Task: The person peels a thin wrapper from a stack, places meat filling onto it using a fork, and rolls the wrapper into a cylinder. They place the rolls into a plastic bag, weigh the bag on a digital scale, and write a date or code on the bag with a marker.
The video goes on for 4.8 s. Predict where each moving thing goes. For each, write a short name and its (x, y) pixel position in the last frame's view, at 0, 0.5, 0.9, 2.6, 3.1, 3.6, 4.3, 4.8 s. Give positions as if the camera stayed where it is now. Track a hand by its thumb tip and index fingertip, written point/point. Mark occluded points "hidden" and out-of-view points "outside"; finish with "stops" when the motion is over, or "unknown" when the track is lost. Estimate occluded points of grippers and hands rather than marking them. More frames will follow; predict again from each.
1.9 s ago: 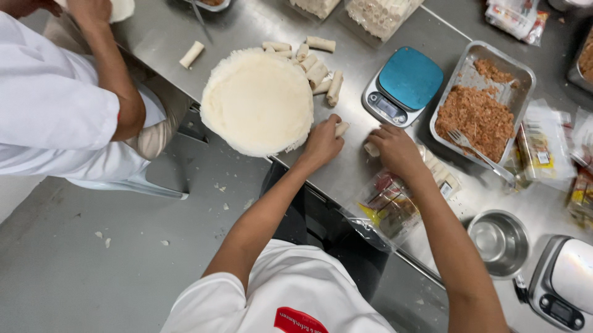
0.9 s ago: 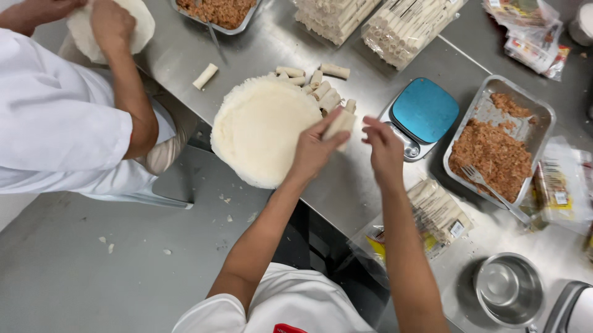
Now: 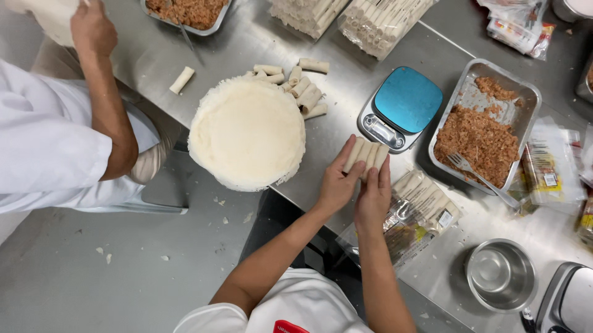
bunch of spring rolls: (366, 157) (273, 119) (354, 164) (413, 227) (420, 233) stops
bunch of spring rolls: hidden hidden hidden hidden hidden (318, 87) (371, 192) (361, 190)
left hand: (365, 164)/(353, 136) (287, 130)/(257, 98) (355, 172)/(335, 141) (406, 231)/(410, 213) (385, 263)/(398, 230) (323, 94)/(327, 67) (352, 169)/(356, 156) (356, 196)/(347, 173)
right hand: (372, 169)/(387, 155) (317, 125)/(319, 106) (367, 184)/(379, 168) (390, 279)/(392, 279) (391, 249)/(406, 226) (383, 252)/(402, 227) (390, 244)/(397, 227) (364, 199)/(378, 183)

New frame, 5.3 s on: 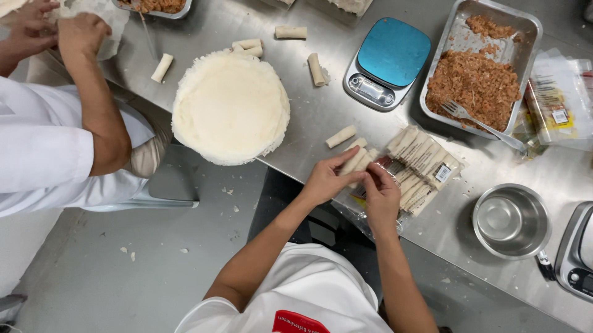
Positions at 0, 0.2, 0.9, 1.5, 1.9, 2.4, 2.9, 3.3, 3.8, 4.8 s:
clear printed plastic bag: (412, 174) (412, 174) (412, 174) (412, 174) (412, 174) (412, 174) (410, 187) (406, 186) (407, 185) (410, 182)
bunch of spring rolls: (357, 163) (343, 158) (364, 164) (365, 162) (326, 138) (385, 164) (479, 237) (392, 282) (392, 263) (391, 184)
left hand: (363, 173)/(357, 147) (352, 163)/(342, 140) (364, 171)/(356, 147) (367, 176)/(360, 146) (334, 150)/(318, 121) (385, 178)/(375, 146) (416, 161)/(419, 138) (383, 228)/(391, 224) (393, 234)/(394, 235) (400, 242)/(400, 242)
right hand: (364, 175)/(368, 163) (360, 156)/(375, 146) (363, 180)/(378, 167) (365, 181)/(380, 164) (336, 151)/(360, 135) (386, 181)/(407, 169) (475, 253)/(496, 223) (398, 299)/(400, 270) (398, 278)/(400, 251) (374, 199)/(393, 196)

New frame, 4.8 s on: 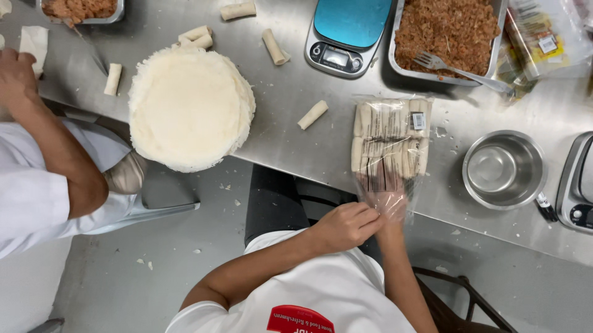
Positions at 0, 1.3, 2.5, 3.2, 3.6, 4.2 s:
bunch of spring rolls: (372, 157) (367, 145) hidden hidden hidden hidden
spring roll: (313, 115) (313, 115) (339, 107) (360, 109) (365, 110) (378, 106)
spring roll: (273, 47) (273, 47) (329, 105) (350, 110) (354, 110) (369, 105)
spring roll: (238, 10) (238, 10) (238, 10) (245, 9) (338, 111) (355, 106)
spring roll: (201, 43) (201, 43) (201, 43) (201, 43) (201, 43) (313, 60)
left hand: (380, 222)/(382, 221) (389, 103)/(379, 88) (327, 111)/(322, 90) (246, 30)/(251, 7) (335, 110)/(336, 91) (297, 68)/(311, 56)
right hand: (358, 176)/(377, 168) (327, 170)/(357, 151) (340, 110)/(346, 93) (349, 116)/(364, 94) (353, 118)/(372, 99) (357, 117)/(383, 93)

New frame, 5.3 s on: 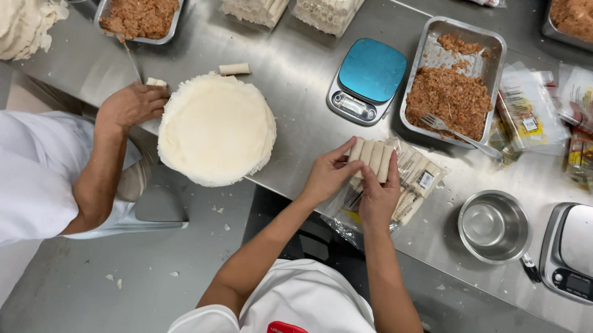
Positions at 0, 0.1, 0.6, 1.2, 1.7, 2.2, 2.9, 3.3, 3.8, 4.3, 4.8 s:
clear printed plastic bag: (403, 190) (403, 190) (403, 190) (391, 189) (395, 186) (392, 189) stops
spring roll: (385, 164) (383, 165) (368, 189) (376, 241) hidden hidden hidden hidden hidden hidden hidden
spring roll: (375, 159) (374, 160) (365, 181) (369, 232) hidden hidden hidden hidden hidden hidden hidden
spring roll: (365, 155) (364, 156) (359, 176) (362, 227) hidden hidden hidden hidden hidden hidden hidden
spring roll: (355, 152) (355, 153) (350, 172) (355, 223) hidden hidden hidden hidden hidden hidden hidden
spring roll: (234, 68) (234, 68) (234, 68) (234, 68) (234, 68) (234, 68) (234, 68) (234, 68) (312, 69) (398, 193) (409, 195)
spring roll: (159, 84) (159, 84) (159, 84) (159, 84) (159, 84) (159, 84) (173, 80) (178, 79) (307, 69) (385, 192) (397, 198)
spring roll: (151, 82) (151, 82) (151, 82) (151, 82) (151, 82) (151, 82) hidden hidden hidden (373, 183) (381, 192)
left hand: (360, 164)/(352, 139) (363, 164)/(356, 140) (365, 192)/(350, 157) (374, 240)/(360, 214) (360, 188)/(389, 188) (388, 219)/(386, 185) (188, 82)/(159, 71) (180, 79)/(181, 77) (312, 82)/(312, 75) (378, 195)/(381, 163) (390, 193)/(391, 178)
right hand: (364, 168)/(396, 152) (362, 170)/(393, 155) (360, 207)/(382, 183) (382, 249)/(381, 248) (380, 246)/(378, 249) (376, 240)/(378, 226) (419, 211)/(433, 198) (425, 204)/(431, 191) (423, 208)/(432, 196) (390, 202)/(406, 187) (397, 204)/(413, 188)

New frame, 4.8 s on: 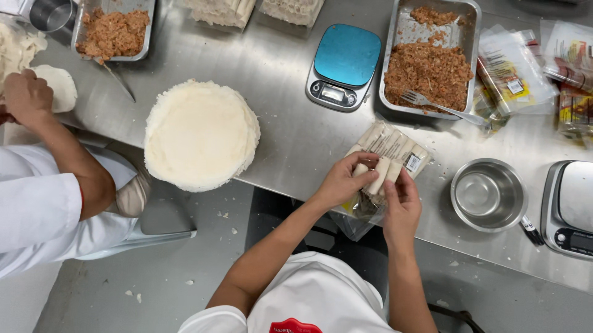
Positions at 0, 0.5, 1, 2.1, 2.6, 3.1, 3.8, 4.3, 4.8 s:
clear printed plastic bag: (383, 171) (383, 171) (383, 171) (383, 171) (383, 171) (378, 176) (380, 183) stops
spring roll: (393, 172) (401, 177) (399, 177) (405, 203) (378, 257) (376, 212) hidden hidden hidden
spring roll: (378, 176) (390, 172) (388, 171) (397, 200) (370, 261) (370, 215) hidden hidden hidden
spring roll: (361, 172) (371, 176) (377, 175) (387, 199) (365, 265) (365, 216) hidden hidden hidden
left hand: (378, 174)/(377, 159) (378, 177)/(386, 165) (384, 172)/(381, 161) (380, 203)/(377, 184) (364, 230)/(369, 208) (361, 229)/(364, 226) (381, 255)/(370, 258) (375, 252)/(372, 255) (344, 185)/(350, 183)
right hand: (387, 183)/(401, 166) (385, 183)/(410, 166) (383, 183)/(410, 168) (395, 208)/(413, 192) (366, 276)/(380, 243) (361, 220)/(378, 204) (360, 216)/(377, 215) (363, 217)/(364, 212) (364, 245)/(362, 233)

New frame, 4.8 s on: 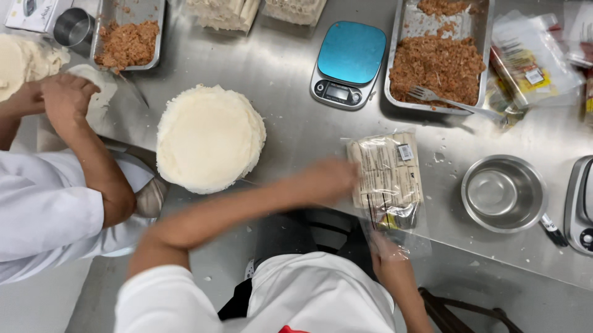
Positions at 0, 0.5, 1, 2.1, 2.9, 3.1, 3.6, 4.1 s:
clear printed plastic bag: (387, 185) (388, 190) (387, 188) (385, 195) (347, 32) (344, 43) (337, 49) (337, 49)
thin round wrapper: (209, 139) (209, 139) (209, 139) (209, 139) (209, 139) (209, 139) (205, 143) (335, 176)
left hand: (348, 188)/(354, 186) (380, 73)/(381, 42) (359, 47)/(353, 24) (351, 193)/(363, 134) (346, 32)/(328, 24) (335, 54)/(318, 36) (241, 176)/(228, 148) (343, 228)/(344, 209)
right hand: (371, 248)/(369, 236) (362, 257)/(367, 234) (371, 243)/(364, 239) (411, 219)/(434, 228) (354, 63)/(382, 51) (351, 78)/(374, 68) (315, 253)/(315, 254) (364, 189)/(360, 179)

